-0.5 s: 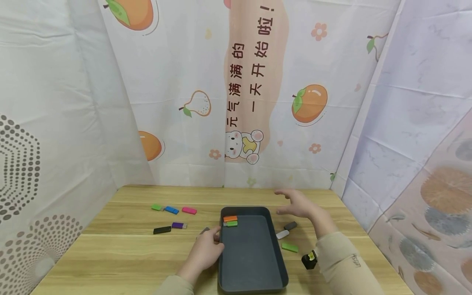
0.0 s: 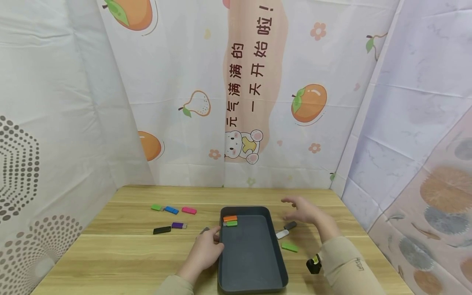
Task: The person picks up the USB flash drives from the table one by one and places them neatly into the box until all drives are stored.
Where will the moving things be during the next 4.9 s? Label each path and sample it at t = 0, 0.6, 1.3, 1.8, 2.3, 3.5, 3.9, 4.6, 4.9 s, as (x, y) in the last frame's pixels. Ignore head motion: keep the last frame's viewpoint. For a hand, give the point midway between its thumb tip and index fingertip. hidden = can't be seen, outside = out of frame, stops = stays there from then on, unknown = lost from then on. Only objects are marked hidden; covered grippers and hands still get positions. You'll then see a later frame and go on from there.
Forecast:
gray USB flash drive: (291, 225) (291, 225) (291, 225) (290, 225) (290, 225) (290, 225) (290, 224) (288, 220) (286, 213)
right hand: (281, 211) (288, 219) (291, 226) (290, 228) (291, 228) (293, 231) (294, 230) (292, 225) (290, 219)

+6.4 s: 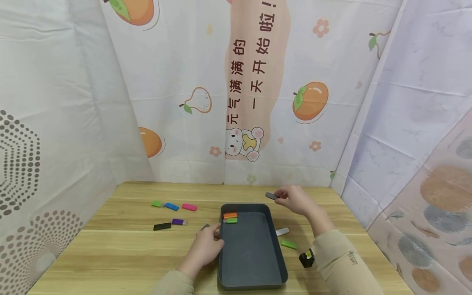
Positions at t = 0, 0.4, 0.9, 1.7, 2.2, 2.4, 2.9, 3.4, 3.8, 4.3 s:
gray USB flash drive: (271, 196) (269, 195) (261, 194) (250, 196) (242, 200) (239, 201) (235, 205) (232, 210) (231, 216) (229, 221)
right hand: (274, 201) (271, 200) (264, 199) (252, 202) (244, 205) (241, 206) (237, 209) (234, 215) (233, 221) (232, 225)

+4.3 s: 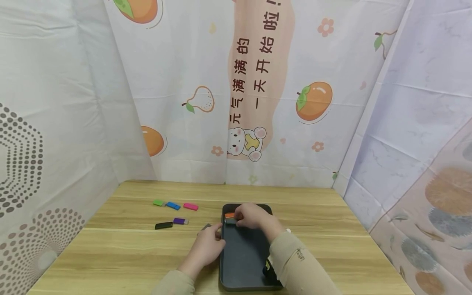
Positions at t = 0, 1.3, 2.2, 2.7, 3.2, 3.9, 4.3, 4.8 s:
right hand: (234, 225) (233, 229) (234, 220) (237, 210) (250, 202) (266, 198) (275, 199) (282, 206)

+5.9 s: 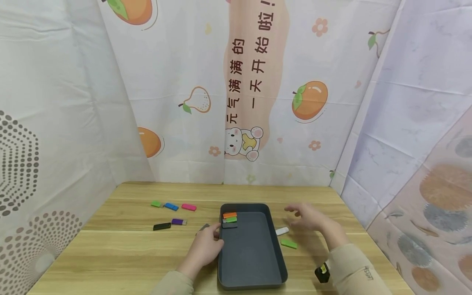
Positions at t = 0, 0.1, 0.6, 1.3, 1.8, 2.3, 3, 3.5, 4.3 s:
white USB flash drive: (282, 231) (282, 231) (282, 231) (282, 231) (282, 231) (282, 231) (281, 229) (283, 228) (283, 221)
right hand: (287, 219) (287, 221) (285, 228) (284, 233) (285, 234) (284, 234) (284, 234) (286, 233) (286, 227)

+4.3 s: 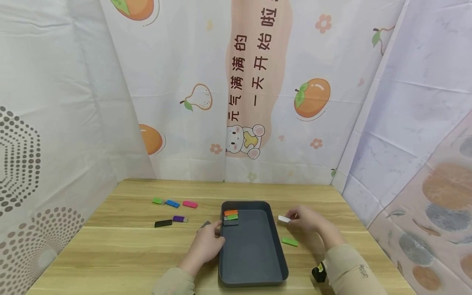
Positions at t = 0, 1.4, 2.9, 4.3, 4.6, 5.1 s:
white USB flash drive: (284, 219) (282, 204) (262, 201) (243, 207) (240, 209) (235, 214)
right hand: (288, 225) (283, 209) (263, 206) (245, 212) (241, 214) (235, 218)

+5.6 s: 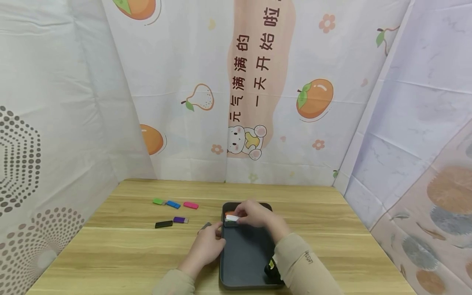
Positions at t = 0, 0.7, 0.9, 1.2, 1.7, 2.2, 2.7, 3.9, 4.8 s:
white USB flash drive: (232, 218) (231, 223) (231, 224) (231, 226) stops
right hand: (234, 222) (233, 227) (233, 229) (233, 230) (233, 233) (232, 233) (232, 233) (232, 224) (244, 210)

